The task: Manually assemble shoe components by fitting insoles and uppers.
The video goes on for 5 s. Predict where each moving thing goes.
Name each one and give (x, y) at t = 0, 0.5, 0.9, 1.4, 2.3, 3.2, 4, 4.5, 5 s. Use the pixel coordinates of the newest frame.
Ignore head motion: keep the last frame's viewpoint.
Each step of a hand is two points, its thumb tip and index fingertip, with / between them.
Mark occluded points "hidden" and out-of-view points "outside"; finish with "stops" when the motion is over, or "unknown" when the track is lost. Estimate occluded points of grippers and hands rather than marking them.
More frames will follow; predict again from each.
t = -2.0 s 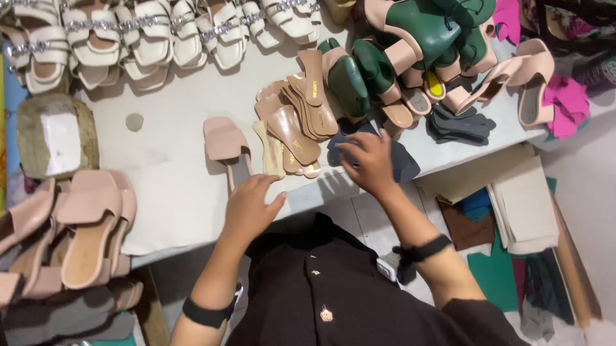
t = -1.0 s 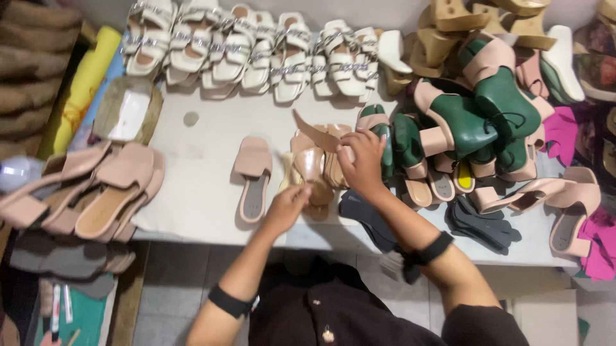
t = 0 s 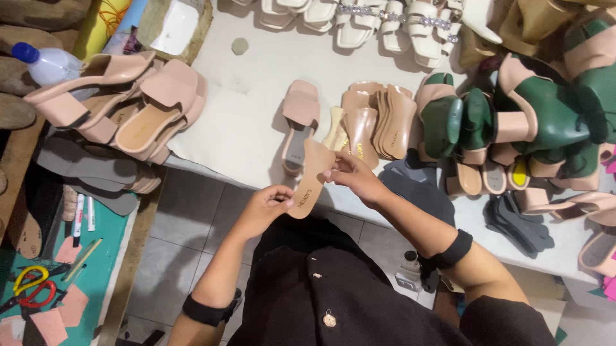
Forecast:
tan insole with gold lettering: (311, 179) (288, 128) (278, 124) (277, 120) (276, 120) (274, 120) (271, 117) (269, 118) (268, 121)
pink block-heel mule sandal: (299, 125) (299, 125) (299, 125) (299, 125) (299, 125) (299, 125) (299, 125) (299, 125) (289, 131)
left hand: (291, 200)/(293, 194) (254, 160)/(258, 151) (259, 143)/(258, 138) (266, 147)/(257, 150) (265, 150)/(255, 154) (264, 151)/(256, 153) (261, 146)/(265, 140) (263, 164)/(275, 155) (266, 158)/(275, 152)
right hand: (327, 174)/(325, 156) (302, 126)/(302, 131) (288, 123)/(290, 129) (286, 123)/(288, 128) (286, 124)/(289, 129) (283, 124)/(287, 128) (284, 123)/(286, 126) (283, 118)/(284, 116) (281, 133)/(282, 123)

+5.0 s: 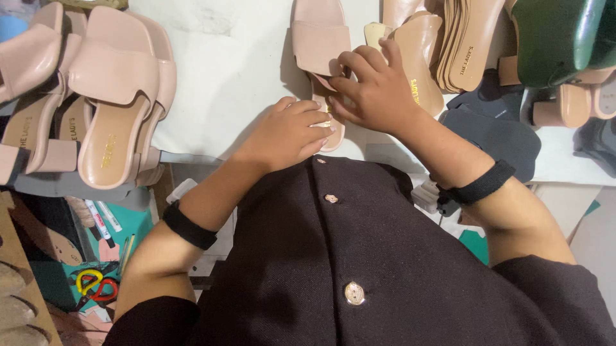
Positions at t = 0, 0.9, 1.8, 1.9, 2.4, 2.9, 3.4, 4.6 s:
left hand: (321, 143)/(331, 131) (322, 126)/(326, 97) (327, 120)/(328, 84) (327, 120)/(326, 87) (326, 126)/(328, 82) (324, 125)/(330, 83) (328, 125)/(330, 80) (335, 125)/(322, 78)
right hand: (335, 100)/(336, 85) (354, 66)/(350, 59) (358, 66)/(352, 56) (357, 65)/(351, 57) (351, 87)/(344, 63) (344, 104)/(337, 68) (349, 133)/(339, 69) (342, 132)/(330, 81)

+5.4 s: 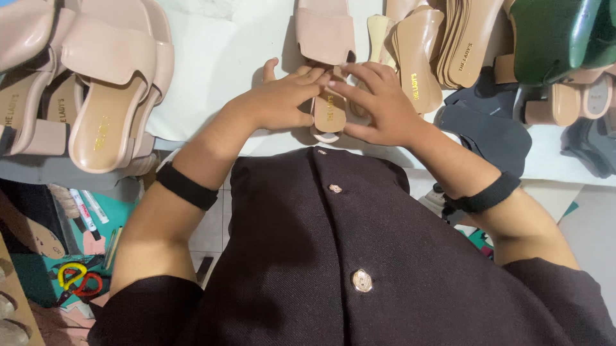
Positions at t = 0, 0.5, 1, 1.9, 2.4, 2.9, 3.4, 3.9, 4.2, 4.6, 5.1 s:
tan insole with gold lettering: (329, 92) (332, 90) (330, 93) (327, 85) (323, 92) (327, 88) (322, 80) (330, 95) (333, 91) (329, 95) (334, 100)
left hand: (310, 117)/(327, 79) (322, 123)/(330, 71) (324, 121)/(328, 70) (322, 148)/(332, 118) (327, 157)/(329, 139) (327, 152)/(328, 141) (329, 153)/(330, 139) (321, 146)/(326, 116) (324, 152)/(329, 118) (322, 147)/(323, 119) (320, 146)/(323, 130)
right hand: (344, 134)/(332, 85) (342, 131)/(330, 121) (344, 132)/(332, 122) (354, 129)/(333, 106) (314, 111)/(318, 69) (295, 106)/(319, 56) (289, 99)/(326, 72) (339, 159)/(332, 111) (336, 145)/(330, 101) (337, 141)/(331, 93) (359, 158)/(334, 141)

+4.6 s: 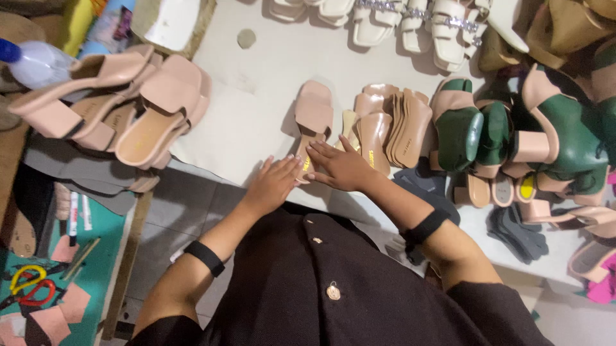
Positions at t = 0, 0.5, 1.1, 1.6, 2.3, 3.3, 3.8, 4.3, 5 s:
left hand: (298, 186)/(302, 165) (297, 184)/(301, 173) (296, 189)/(296, 164) (296, 180)/(300, 177) (297, 181)/(305, 179) (305, 185)/(304, 170) (312, 187)/(308, 142) (316, 187)/(312, 140) (316, 190)/(317, 136)
right hand: (309, 180)/(310, 147) (324, 196)/(307, 179) (313, 197)/(301, 177) (315, 187)/(308, 179) (317, 184)/(313, 179) (320, 179)/(318, 173) (328, 182)/(324, 158) (329, 175)/(325, 153) (325, 157)/(324, 133)

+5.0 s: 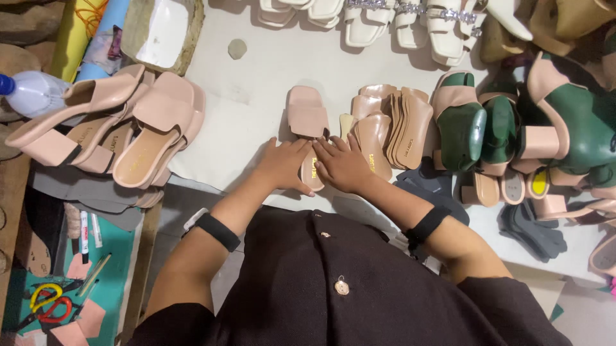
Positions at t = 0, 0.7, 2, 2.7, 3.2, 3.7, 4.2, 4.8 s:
tan insole with gold lettering: (312, 157) (306, 158) (309, 158) (309, 169) (299, 196) (218, 210) (120, 182) (119, 175)
pink block-heel mule sandal: (309, 136) (304, 136) (306, 140) (308, 154) (297, 175) (209, 186) (114, 158) (116, 153)
pink block-heel mule sandal: (75, 113) (75, 113) (75, 113) (75, 113) (75, 113) (75, 113) (75, 113) (71, 130)
left hand: (310, 198)/(309, 142) (303, 199)/(297, 143) (299, 203)/(309, 182) (342, 199)/(310, 162) (313, 214)/(295, 192) (240, 229)/(209, 224) (147, 224)/(72, 190) (35, 176)/outside
right hand: (318, 164)/(315, 139) (307, 163)/(312, 139) (339, 210)/(317, 182) (340, 208)/(329, 181) (327, 203)/(320, 167) (239, 193)/(201, 184) (164, 172)/(108, 156) (149, 171)/(100, 158)

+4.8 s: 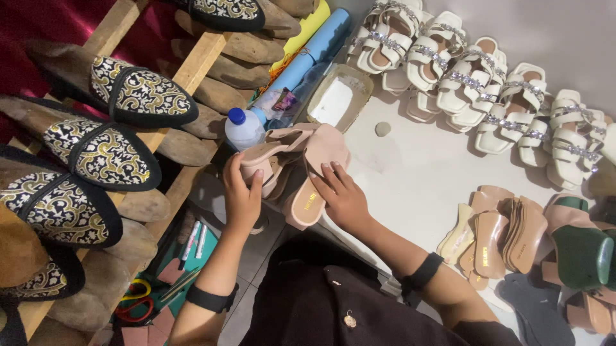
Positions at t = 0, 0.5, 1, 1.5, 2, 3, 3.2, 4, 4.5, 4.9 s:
tan insole with gold lettering: (313, 191) (309, 187) (316, 183) (313, 185) (311, 180) (318, 178) (314, 179) (319, 181) (305, 171) (303, 174)
pink block-heel mule sandal: (319, 175) (316, 172) (320, 166) (317, 169) (318, 162) (318, 165) (316, 164) (317, 166) (310, 161) (308, 167)
left hand: (260, 173)/(242, 153) (268, 177)/(250, 156) (275, 177)/(259, 159) (281, 180)/(254, 153) (278, 178)/(252, 153) (274, 184)/(237, 160) (304, 219)/(270, 194) (318, 219)/(293, 185) (300, 206)/(279, 197) (297, 205)/(275, 202)
right hand: (329, 195)/(313, 176) (327, 189)/(313, 169) (326, 182)/(317, 164) (326, 190)/(312, 164) (323, 178)/(313, 155) (320, 181)/(319, 155) (320, 178)/(313, 157) (323, 188)/(323, 155) (314, 210)/(319, 184) (321, 186)/(329, 154)

